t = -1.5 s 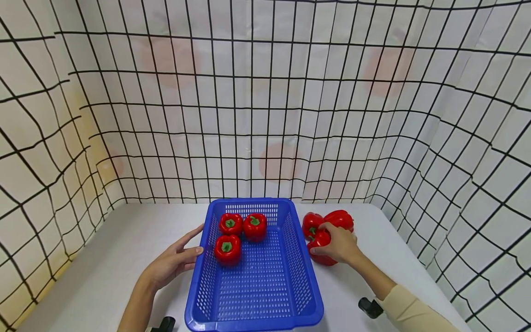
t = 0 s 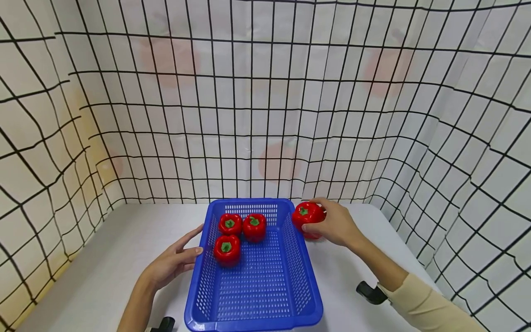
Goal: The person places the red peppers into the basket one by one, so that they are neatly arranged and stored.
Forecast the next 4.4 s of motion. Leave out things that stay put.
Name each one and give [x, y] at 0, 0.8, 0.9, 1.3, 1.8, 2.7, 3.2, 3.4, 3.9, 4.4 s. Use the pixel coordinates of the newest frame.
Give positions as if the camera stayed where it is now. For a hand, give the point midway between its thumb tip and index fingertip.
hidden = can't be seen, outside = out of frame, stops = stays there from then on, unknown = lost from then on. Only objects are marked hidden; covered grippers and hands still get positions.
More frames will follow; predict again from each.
red bell pepper: [309, 217] [282, 221] [280, 221] [272, 227] [262, 236] [256, 246] stops
right hand: [312, 214] [284, 219] [282, 219] [273, 225] [266, 233] [261, 243] stops

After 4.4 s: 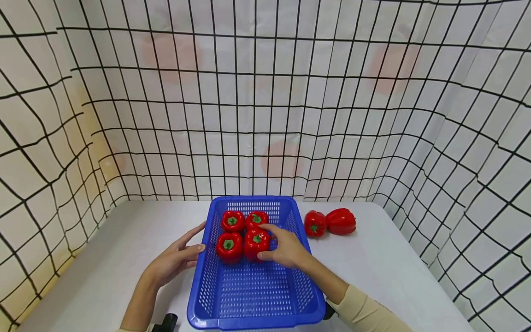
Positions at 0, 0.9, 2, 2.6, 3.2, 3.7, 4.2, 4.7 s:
red bell pepper: [314, 224] [314, 224] [314, 224] [315, 225] [312, 224] [310, 222] [314, 221] [322, 211]
right hand: [263, 240] [300, 215] [320, 219] [314, 224] [313, 224] [310, 221] [317, 220] [324, 207]

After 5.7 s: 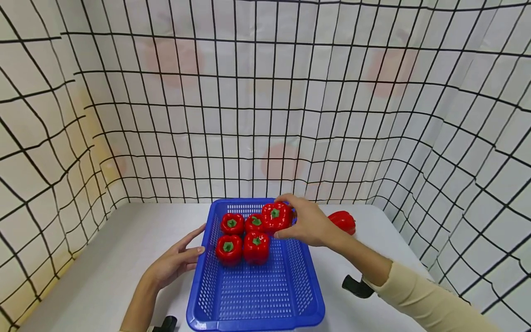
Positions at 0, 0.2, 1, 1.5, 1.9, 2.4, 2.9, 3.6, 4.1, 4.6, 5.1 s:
red bell pepper: [276, 218] [264, 230] [232, 267] [227, 274] [226, 274] [226, 273] [229, 273] stops
right hand: [279, 219] [268, 232] [234, 268] [230, 274] [229, 274] [229, 273] [233, 271] [254, 248] [287, 227] [319, 208] [342, 200]

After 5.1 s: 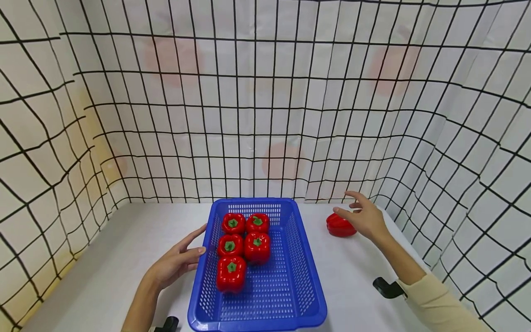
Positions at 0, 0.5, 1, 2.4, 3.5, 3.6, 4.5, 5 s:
red bell pepper: [340, 224] [340, 224] [341, 224] [336, 224] [335, 211] [333, 210] [296, 216] [274, 246]
right hand: [344, 200] [355, 205] [358, 211] [345, 217] [340, 209] [338, 207] [302, 213] [281, 243]

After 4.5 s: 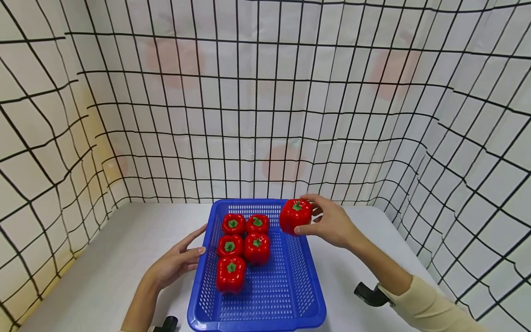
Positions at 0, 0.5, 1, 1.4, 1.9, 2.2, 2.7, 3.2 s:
red bell pepper: [295, 217] [274, 247] [264, 268] [262, 270] [259, 272] stops
right hand: [302, 214] [281, 245] [270, 263] [267, 267] [267, 270] stops

